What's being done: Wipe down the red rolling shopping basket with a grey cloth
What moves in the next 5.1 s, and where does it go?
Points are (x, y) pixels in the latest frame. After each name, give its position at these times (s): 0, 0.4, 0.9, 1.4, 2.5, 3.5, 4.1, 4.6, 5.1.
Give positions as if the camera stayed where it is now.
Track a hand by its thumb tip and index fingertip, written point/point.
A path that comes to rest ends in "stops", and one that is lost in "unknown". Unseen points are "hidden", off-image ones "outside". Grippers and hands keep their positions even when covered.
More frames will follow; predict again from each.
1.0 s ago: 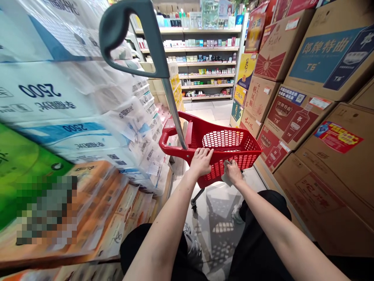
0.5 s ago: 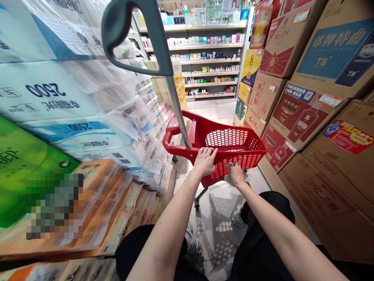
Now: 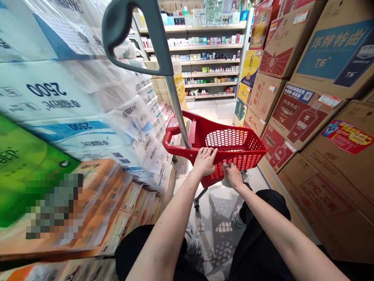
red rolling shopping basket: (217, 147) (218, 146) (219, 150) (219, 151) (214, 154) (214, 155) (214, 153) (216, 151) (216, 148)
grey cloth: (226, 179) (222, 178) (220, 185) (215, 185) (227, 166) (192, 172) (197, 163) (209, 154) (225, 160)
left hand: (214, 165)/(218, 149) (214, 165)/(218, 149) (184, 156)/(185, 149) (190, 153)/(190, 148) (189, 158)/(188, 155) (187, 159)/(186, 155) (188, 156)/(189, 149) (194, 156)/(192, 148) (195, 156)/(194, 153)
right hand: (226, 170)/(224, 166) (222, 169)/(220, 165) (219, 177)/(217, 170) (217, 176)/(216, 171) (231, 157)/(229, 151) (192, 156)/(192, 149) (193, 148)/(197, 149) (201, 142)/(202, 144) (225, 149)/(224, 148)

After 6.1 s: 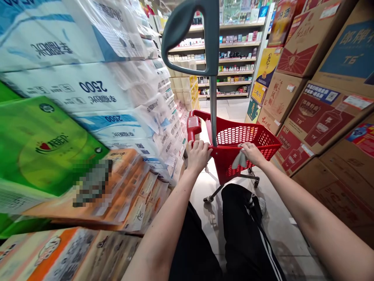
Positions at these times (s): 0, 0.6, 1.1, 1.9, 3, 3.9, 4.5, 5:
grey cloth: (240, 159) (232, 159) (250, 157) (234, 158) (225, 170) (229, 148) (223, 158) (218, 136)
left hand: (211, 149)/(210, 146) (215, 149)/(213, 146) (220, 147)/(218, 143) (221, 145)/(218, 143) (218, 145)/(216, 144) (218, 148)/(218, 140) (219, 148)/(219, 138) (212, 147)/(212, 131)
right hand: (240, 149)/(238, 145) (229, 151)/(224, 144) (250, 148)/(245, 143) (236, 152)/(242, 145) (225, 164)/(229, 162) (225, 135)/(223, 136) (225, 147)/(224, 139) (218, 124)/(218, 123)

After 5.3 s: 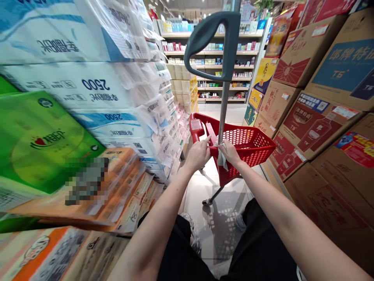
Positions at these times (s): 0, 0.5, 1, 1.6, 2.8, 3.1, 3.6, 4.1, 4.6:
red rolling shopping basket: (231, 145) (232, 145) (234, 146) (236, 144) (213, 141) (209, 142) (207, 140) (207, 139) (210, 136)
grey cloth: (222, 158) (224, 159) (225, 121) (227, 160) (227, 171) (227, 170) (225, 174) (226, 169) (224, 178)
left hand: (209, 148)/(211, 136) (206, 144)/(206, 150) (210, 146)/(211, 152) (214, 147)/(215, 153) (231, 153)/(222, 159) (231, 152)/(221, 158) (232, 150)/(221, 157) (234, 149)/(223, 155) (235, 149)/(224, 156)
right hand: (218, 145)/(220, 146) (219, 145)/(221, 145) (231, 103)/(230, 98) (224, 145)/(226, 144) (237, 160)/(236, 162) (238, 154)/(235, 153) (229, 170)/(228, 168) (228, 163)/(232, 158) (227, 174)/(229, 174)

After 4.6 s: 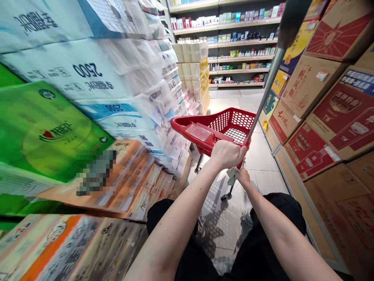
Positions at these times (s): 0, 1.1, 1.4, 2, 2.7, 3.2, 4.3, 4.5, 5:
red rolling shopping basket: (218, 131) (232, 135) (232, 135) (230, 137) (220, 140) (216, 139) (216, 135) stops
grey cloth: (233, 174) (259, 156) (257, 155) (259, 156) (262, 159) (253, 158) (242, 154) (241, 161) (241, 150)
left hand: (249, 148)/(234, 154) (251, 142)/(241, 147) (252, 142)/(240, 146) (257, 144)/(245, 149) (223, 134)/(218, 136) (221, 135)/(217, 137) (224, 131)/(221, 133) stops
right hand: (236, 170)/(239, 170) (258, 139)/(253, 138) (255, 139)/(255, 135) (254, 139)/(256, 137) (254, 141)/(251, 137) (251, 142)/(249, 138) (243, 150)/(244, 144) (242, 142)/(243, 144) (235, 152)/(237, 143)

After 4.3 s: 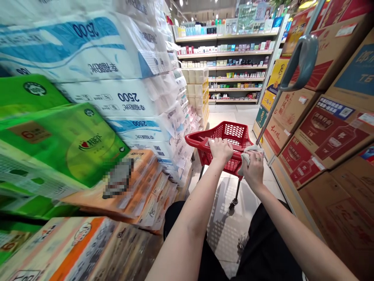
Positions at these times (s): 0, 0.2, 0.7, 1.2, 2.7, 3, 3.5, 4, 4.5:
grey cloth: (245, 161) (244, 166) (245, 158) (244, 159) (238, 148) (238, 154) (245, 154) (237, 158) (234, 140)
left hand: (230, 143)/(227, 144) (231, 143)/(227, 144) (231, 142)/(228, 143) (227, 136)/(224, 143) (224, 137)/(220, 142) (225, 139)/(221, 142) (218, 143)/(212, 149) stops
right hand: (246, 157)/(246, 153) (245, 151)/(246, 153) (240, 159)/(241, 152) (241, 144)/(245, 150) (232, 144)/(237, 138) (235, 133)/(238, 142) (243, 141)/(246, 137) (229, 138)/(230, 141) (231, 144)/(230, 140)

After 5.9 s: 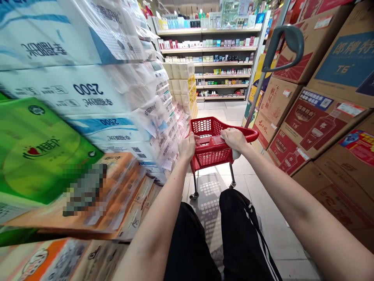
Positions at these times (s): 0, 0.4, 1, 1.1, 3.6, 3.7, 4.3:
red rolling shopping basket: (215, 141) (215, 142) (215, 143) (216, 143) (221, 143) stops
grey cloth: (235, 151) (214, 143) (237, 151) (246, 150) (209, 162) (207, 158) (229, 155)
left hand: (191, 133)/(199, 139) (181, 132)/(191, 133) (188, 136)/(193, 140) (189, 137)/(195, 140) (195, 141)/(202, 134) (198, 142)/(204, 134) (207, 145)/(212, 139)
right hand: (222, 132)/(223, 136) (206, 143)/(205, 134) (241, 137)/(240, 137) (248, 133)/(249, 135) (205, 146)/(207, 146) (208, 140)/(210, 145) (233, 147)/(232, 143)

